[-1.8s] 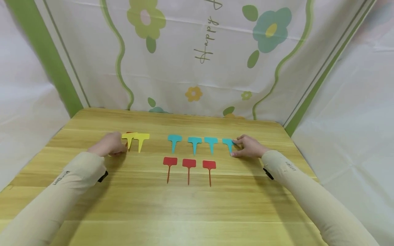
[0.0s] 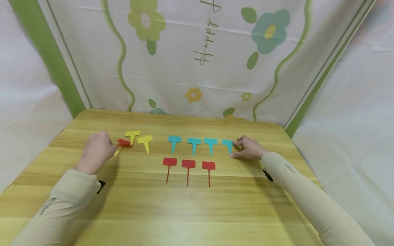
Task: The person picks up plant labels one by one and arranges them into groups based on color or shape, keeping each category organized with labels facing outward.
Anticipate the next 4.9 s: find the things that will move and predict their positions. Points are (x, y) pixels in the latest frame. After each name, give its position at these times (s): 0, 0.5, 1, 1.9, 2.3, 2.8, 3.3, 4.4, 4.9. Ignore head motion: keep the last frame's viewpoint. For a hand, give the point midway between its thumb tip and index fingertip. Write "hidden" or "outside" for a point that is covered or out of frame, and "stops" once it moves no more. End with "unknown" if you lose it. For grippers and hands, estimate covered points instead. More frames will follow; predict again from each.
red plant label: (122, 145) (122, 139) (131, 138) (171, 149) (178, 155) (183, 157) (201, 161) (223, 169) (228, 168)
left hand: (105, 149) (105, 154) (121, 153) (164, 169) (172, 173) (179, 176) (192, 181) (228, 187) (235, 188)

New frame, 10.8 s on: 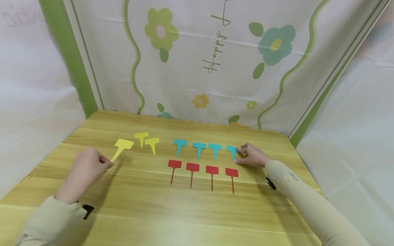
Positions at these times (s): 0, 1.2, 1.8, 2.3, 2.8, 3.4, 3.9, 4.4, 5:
yellow plant label: (121, 148) (167, 194) (168, 195) stops
left hand: (107, 170) (155, 217) (158, 222) (161, 221) (161, 221) (164, 218) (153, 201) (130, 177) (128, 153)

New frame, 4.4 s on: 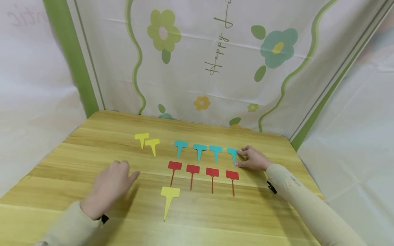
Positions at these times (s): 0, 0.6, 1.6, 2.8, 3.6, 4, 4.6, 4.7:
left hand: (130, 178) (128, 154) (137, 149) (141, 150) (142, 150) (141, 151) (136, 148) (135, 148)

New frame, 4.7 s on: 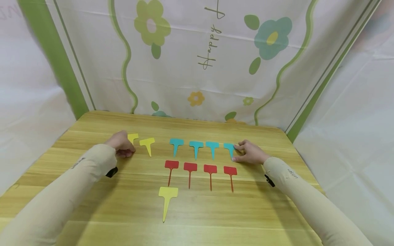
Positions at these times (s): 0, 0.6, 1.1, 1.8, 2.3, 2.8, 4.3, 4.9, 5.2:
yellow plant label: (132, 139) (130, 140) (128, 137) (136, 132) (136, 149) (142, 157) (187, 197) (189, 199) (189, 199)
left hand: (129, 149) (128, 154) (124, 150) (128, 153) (128, 175) (138, 185) (182, 220) stops

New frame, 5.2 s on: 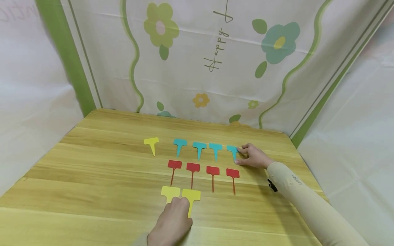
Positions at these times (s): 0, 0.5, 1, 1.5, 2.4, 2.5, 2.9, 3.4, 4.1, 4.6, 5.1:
left hand: (185, 222) (186, 221) (189, 220) (189, 222) (151, 158) stops

